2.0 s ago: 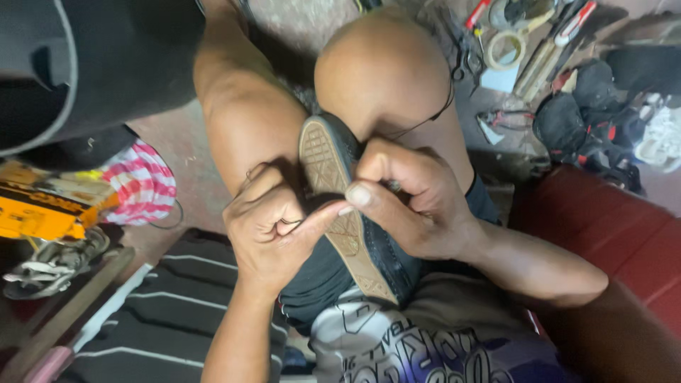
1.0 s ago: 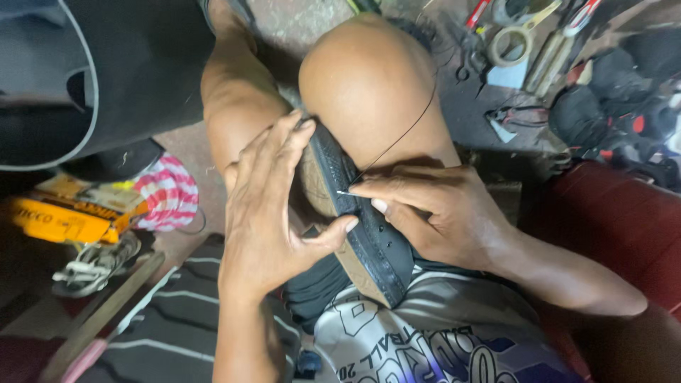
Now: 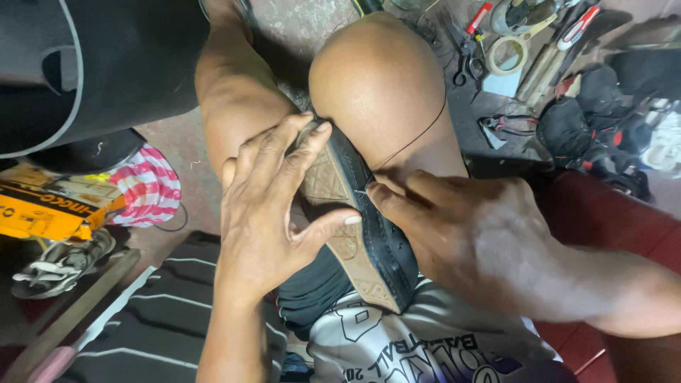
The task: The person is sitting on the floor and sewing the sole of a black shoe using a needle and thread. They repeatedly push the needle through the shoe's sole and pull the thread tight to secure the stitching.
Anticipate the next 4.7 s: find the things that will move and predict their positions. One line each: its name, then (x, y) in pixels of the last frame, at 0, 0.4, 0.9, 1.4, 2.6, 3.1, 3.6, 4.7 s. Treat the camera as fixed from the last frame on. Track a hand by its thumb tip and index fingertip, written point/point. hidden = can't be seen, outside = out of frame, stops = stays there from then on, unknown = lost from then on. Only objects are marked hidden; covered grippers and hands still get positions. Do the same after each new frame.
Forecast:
black shoe with tan sole: (356, 213) (339, 227) (331, 235) (350, 223) (350, 220) (353, 219) (375, 222) (360, 219)
sewing awl with wooden handle: (369, 193) (369, 189) (381, 186) (381, 188) (375, 185) (486, 174) hidden hidden
black thread: (415, 138) (415, 138) (354, 184) (295, 229) (332, 194) (396, 167) (413, 145) (414, 147)
left hand: (361, 221)/(322, 128) (351, 217)/(312, 131) (347, 223)/(306, 144) (250, 239)/(258, 233) (336, 201)/(324, 187) (376, 210)/(327, 180) (372, 196)/(370, 191) (385, 224)/(332, 130)
right hand: (411, 231)/(382, 186) (395, 190)/(366, 185) (373, 189)/(377, 185) (391, 193)/(377, 183) (365, 201)/(405, 182) (428, 172)/(490, 169) (393, 219)/(413, 180) (601, 58)/(621, 28)

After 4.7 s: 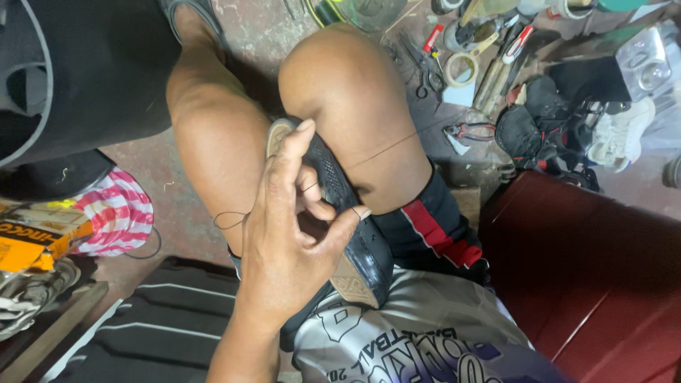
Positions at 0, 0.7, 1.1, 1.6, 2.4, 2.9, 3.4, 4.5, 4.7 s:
black shoe with tan sole: (338, 211) (338, 211) (332, 210) (330, 208) (340, 209) (342, 209) (346, 212) (353, 201) (352, 201)
sewing awl with wooden handle: hidden (401, 164) (364, 183) (365, 186) (351, 171) (405, 172) hidden (360, 185) (361, 184)
black thread: (388, 147) (373, 165) (329, 188) (262, 210) (428, 138) (345, 185) (411, 117) (402, 115) (402, 115)
left hand: (364, 218)/(306, 125) (306, 222)/(277, 178) (258, 223)/(272, 213) (217, 212)/(194, 256) (311, 183)/(279, 208) (293, 199)/(274, 198) (330, 203)/(287, 212) (350, 217)/(278, 113) (357, 218)/(304, 110)
right hand: (548, 59)/(562, 33) (387, 180)/(366, 144) (328, 213)/(325, 161) (327, 208)/(328, 167) (323, 225)/(322, 134) (382, 188)/(393, 180) (355, 184)/(370, 198) (383, 195)/(362, 178) (384, 198)/(358, 177)

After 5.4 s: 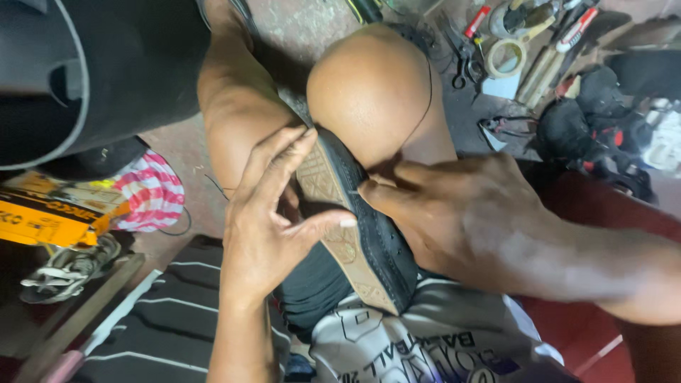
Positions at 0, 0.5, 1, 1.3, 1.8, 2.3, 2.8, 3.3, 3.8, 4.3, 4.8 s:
black shoe with tan sole: (358, 219) (347, 223) (348, 220) (344, 221) (350, 226) (350, 222) (345, 221) (355, 224) (367, 229) (361, 231) (361, 233)
sewing awl with wooden handle: (360, 191) (367, 192) (388, 181) (381, 183) (365, 190) (362, 190) (366, 184) (484, 172) (463, 178) (442, 183) (422, 188)
black thread: (417, 126) (417, 126) (322, 201) (274, 225) (329, 197) (330, 194) (328, 193) (398, 168) (412, 151) (406, 158) (387, 201)
left hand: (354, 219)/(307, 127) (356, 219)/(311, 133) (327, 220)/(298, 190) (222, 238)/(229, 236) (319, 197)/(320, 188) (327, 202)/(320, 194) (327, 201)/(316, 187) (373, 209)/(320, 171) (367, 198)/(360, 189) (376, 226)/(367, 203) (324, 210)/(320, 171)
right hand: (403, 222)/(373, 185) (392, 188)/(375, 187) (381, 183)/(379, 181) (384, 188)/(372, 179) (385, 195)/(369, 184) (383, 194)/(369, 185) (358, 200)/(402, 181) (423, 172)/(486, 167) (394, 210)/(430, 187) (397, 212)/(432, 197) (386, 218)/(396, 194)

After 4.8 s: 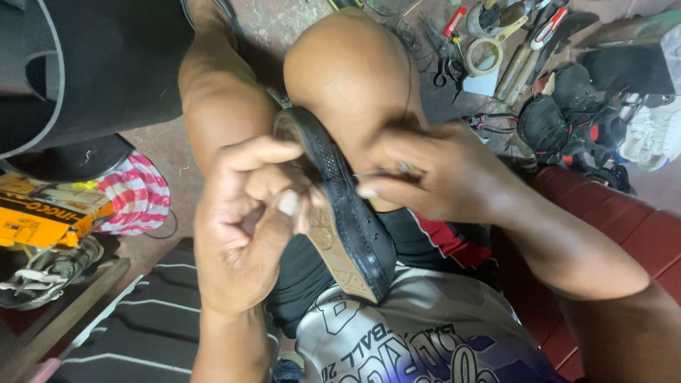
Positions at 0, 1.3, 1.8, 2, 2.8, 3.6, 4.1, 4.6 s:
sewing awl with wooden handle: (402, 168) (364, 178) (386, 167) (366, 169) (401, 166) (365, 162) hidden hidden
black thread: (364, 176) (348, 184) (317, 172) (312, 170) (264, 160) (290, 164) (407, 93) (388, 104)
left hand: (301, 184)/(294, 142) (350, 192)/(302, 97) (304, 209)/(287, 196) (254, 210)/(266, 200) (191, 183)/(165, 161) (274, 164)/(268, 194) (328, 185)/(301, 184) (314, 181)/(263, 142)
right hand: (367, 199)/(377, 176) (399, 165)/(379, 133) (349, 209)/(345, 140) (327, 203)/(325, 141) (368, 225)/(378, 112) (338, 223)/(346, 126) (358, 168)/(362, 182) (341, 146)/(350, 166)

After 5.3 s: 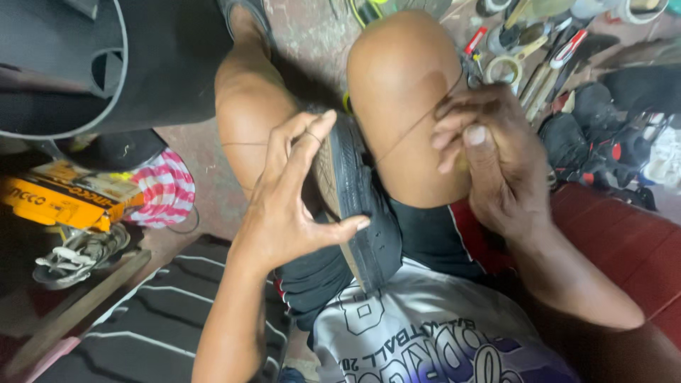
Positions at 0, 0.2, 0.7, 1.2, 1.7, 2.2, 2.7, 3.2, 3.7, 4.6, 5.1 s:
sewing awl with wooden handle: (460, 160) (432, 169) (373, 190) (370, 174) (382, 171) (389, 164) (404, 156) (405, 159) (406, 156) (374, 160) (382, 162)
black thread: (402, 138) (405, 109) (414, 112) (407, 105) (331, 153) (317, 128) (305, 197) (320, 182) (335, 186) (344, 163) (346, 164)
left hand: (363, 230)/(330, 120) (370, 235)/(328, 118) (368, 237)/(326, 116) (367, 210)/(333, 110) (368, 205)/(338, 108) (370, 200)/(330, 103) (189, 216)/(195, 221) (307, 202)/(296, 194) (317, 214)/(299, 193) (342, 171)/(333, 155) (342, 175)/(328, 147)
right hand: (465, 138)/(442, 133) (423, 188)/(406, 177) (396, 199)/(373, 178) (408, 186)/(380, 166) (393, 171)/(382, 166) (377, 168)/(382, 164) (392, 162)/(394, 160) (390, 161)/(386, 156) (392, 162)/(385, 155) (388, 163)/(382, 154) (372, 177)/(411, 166)

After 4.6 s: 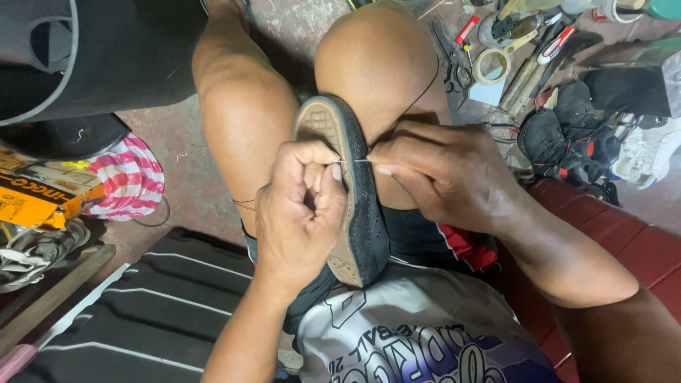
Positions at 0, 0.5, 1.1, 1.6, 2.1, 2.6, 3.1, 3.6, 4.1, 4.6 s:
sewing awl with wooden handle: (370, 161) (378, 161) (393, 172) (406, 180) (420, 155) (399, 165) (379, 174) (390, 170) (393, 172) (434, 187)
black thread: (338, 163) (340, 165) (386, 155) (428, 92) (397, 169) (400, 133) (370, 176) (346, 173) (272, 199) (325, 165)
left hand: (335, 171)/(326, 154) (336, 175)/(321, 146) (380, 184)/(342, 143) (344, 164)/(338, 150) (378, 182)/(370, 72) (377, 190)/(326, 80) (368, 188)/(333, 93) (291, 200)/(294, 196) (248, 175)/(205, 213) (278, 167)/(266, 162)
right hand: (385, 163)/(379, 154) (368, 178)/(408, 166) (419, 164)/(472, 157) (380, 210)/(401, 172) (377, 173)/(386, 164) (618, 73)/(601, 47) (409, 163)/(398, 133) (343, 203)/(354, 144) (340, 189)/(348, 145) (388, 231)/(395, 116)

